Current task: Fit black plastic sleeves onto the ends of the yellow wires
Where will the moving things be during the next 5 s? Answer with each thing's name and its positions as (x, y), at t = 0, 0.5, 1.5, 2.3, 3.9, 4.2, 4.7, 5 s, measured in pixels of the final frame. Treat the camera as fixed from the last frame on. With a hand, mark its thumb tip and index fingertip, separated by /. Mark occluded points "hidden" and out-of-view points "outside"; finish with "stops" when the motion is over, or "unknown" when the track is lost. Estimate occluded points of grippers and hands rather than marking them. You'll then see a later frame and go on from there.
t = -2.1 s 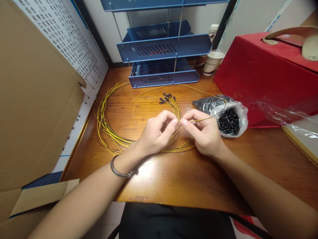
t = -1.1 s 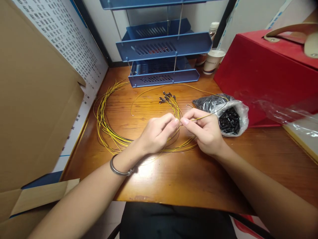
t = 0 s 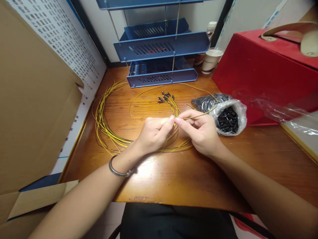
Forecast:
single yellow wire: (207, 92) (206, 93) (206, 92) hidden (212, 86) (213, 86) (209, 84) (210, 86)
black plastic sleeve: hidden hidden hidden hidden (203, 94) (165, 98) (165, 103) (170, 109)
left hand: (175, 119)/(165, 138) (173, 117)/(164, 139) (172, 117)/(162, 139) (217, 124)/(205, 125) (202, 99)/(203, 97) (169, 102)/(163, 100) (173, 106)/(168, 105) (177, 109)/(173, 108)

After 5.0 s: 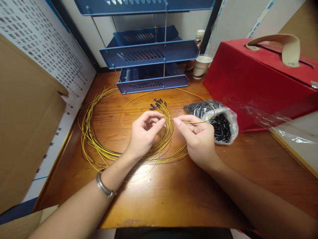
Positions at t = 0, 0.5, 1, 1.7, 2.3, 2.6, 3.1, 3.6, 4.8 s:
black plastic sleeve: (161, 119) (163, 119) (163, 119) (164, 119) (167, 120) stops
left hand: (168, 121)/(164, 119) (169, 121)/(164, 121) (168, 121)/(164, 121) (168, 120)/(167, 117) (169, 122)/(169, 119) (169, 124)/(171, 121) stops
right hand: (174, 121)/(174, 125) (172, 125)/(173, 129) (169, 129)/(169, 133) (178, 122)/(180, 126) (176, 123)/(178, 127) (176, 124)/(177, 128) (175, 125)/(177, 129) stops

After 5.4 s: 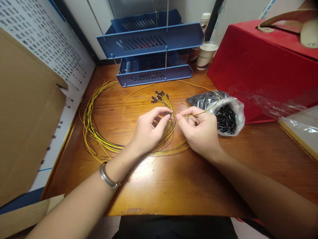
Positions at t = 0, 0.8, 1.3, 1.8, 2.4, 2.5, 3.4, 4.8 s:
left hand: (170, 117)/(173, 114) (171, 115)/(173, 114) (170, 115)/(173, 114) (172, 117)/(174, 116) (173, 118)/(173, 115) (173, 117)/(172, 115) (172, 117)/(172, 116) (166, 111)/(162, 126)
right hand: (178, 117)/(179, 122) (177, 118)/(179, 122) (177, 118)/(179, 123) (177, 118)/(179, 123) (175, 116)/(178, 118) (177, 115)/(179, 118) (179, 112)/(184, 116) (178, 114)/(181, 118)

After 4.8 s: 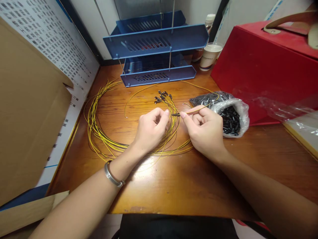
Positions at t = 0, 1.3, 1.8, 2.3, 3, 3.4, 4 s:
single yellow wire: (209, 90) (204, 94) (204, 94) (204, 93) (201, 92) stops
black plastic sleeve: (175, 115) (169, 128) (168, 128) (169, 128) (169, 129) (169, 128) (171, 126)
left hand: (171, 111)/(166, 126) (179, 129)/(169, 139) (178, 126)/(168, 139) (180, 126)/(166, 139) (179, 127)/(167, 138) (178, 127)/(168, 139) (181, 127)/(172, 137)
right hand: (182, 114)/(185, 119) (177, 124)/(180, 127) (175, 123)/(178, 127) (177, 119)/(180, 125) (174, 122)/(179, 128) (174, 123)/(177, 127) (177, 120)/(180, 123)

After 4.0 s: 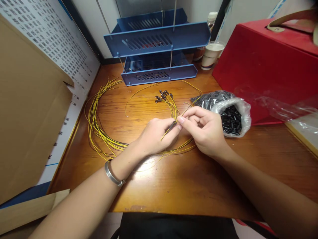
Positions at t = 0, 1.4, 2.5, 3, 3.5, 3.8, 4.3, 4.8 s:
single yellow wire: (202, 93) (201, 94) (195, 94) (193, 96) (193, 98) (191, 99) (190, 102) (188, 106)

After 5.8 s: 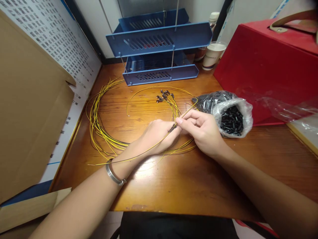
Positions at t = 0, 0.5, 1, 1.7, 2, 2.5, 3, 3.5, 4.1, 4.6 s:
single yellow wire: (186, 112) (186, 114) (182, 116) (179, 119) (177, 121) (176, 123) (175, 125) (170, 132) (166, 137) (166, 140)
right hand: (175, 120)/(182, 126) (180, 116)/(185, 122) (176, 118)/(183, 125) (177, 120)/(181, 125) (176, 121)/(179, 126) (175, 121)/(177, 127) (180, 115)/(184, 121) (176, 120)/(181, 124) (156, 155)/(152, 154) (159, 154)/(158, 161)

